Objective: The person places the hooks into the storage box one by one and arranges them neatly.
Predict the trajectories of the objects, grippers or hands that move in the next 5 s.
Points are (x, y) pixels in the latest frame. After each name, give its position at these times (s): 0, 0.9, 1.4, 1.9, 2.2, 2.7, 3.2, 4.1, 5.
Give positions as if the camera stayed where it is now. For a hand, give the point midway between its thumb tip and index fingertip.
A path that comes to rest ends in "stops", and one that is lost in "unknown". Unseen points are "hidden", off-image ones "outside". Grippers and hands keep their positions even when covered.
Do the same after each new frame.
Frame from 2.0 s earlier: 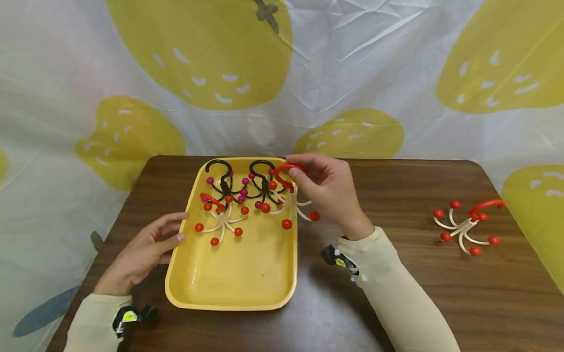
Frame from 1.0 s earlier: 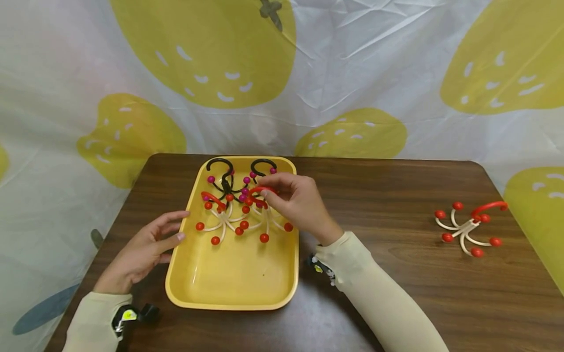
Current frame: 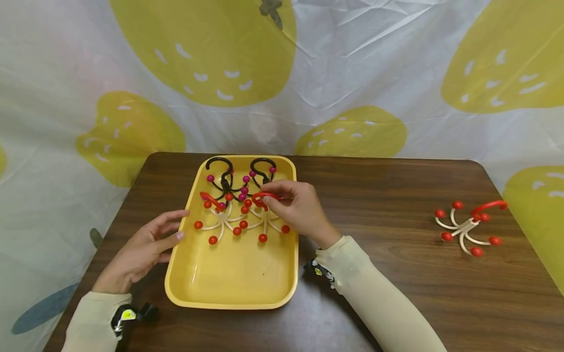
right hand: (267, 193) (281, 185) (296, 178) (330, 170) (354, 166) (401, 165) (453, 164) (497, 187) (482, 201)

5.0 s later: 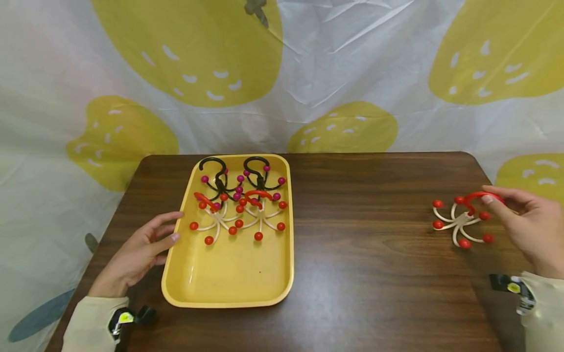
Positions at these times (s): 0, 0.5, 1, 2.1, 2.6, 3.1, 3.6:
white hook hanger with red handle and red balls: (463, 219) (458, 216) (450, 214) (404, 206) (377, 205) (345, 208) (306, 216)
right hand: (473, 191) (472, 187) (468, 184) (418, 177) (394, 172) (358, 175) (320, 183)

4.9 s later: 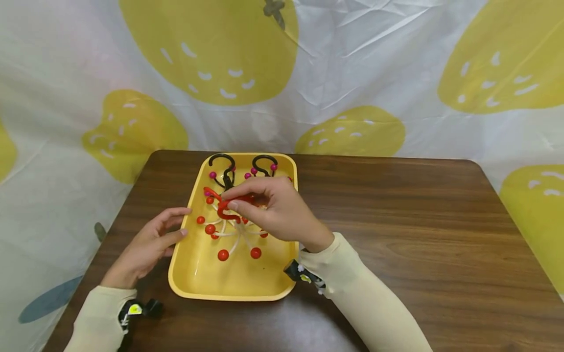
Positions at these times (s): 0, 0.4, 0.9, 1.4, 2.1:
white hook hanger with red handle and red balls: (238, 228) (228, 237) (222, 246) (220, 254) (222, 259)
right hand: (233, 203) (221, 213) (212, 220) (210, 226) (212, 232)

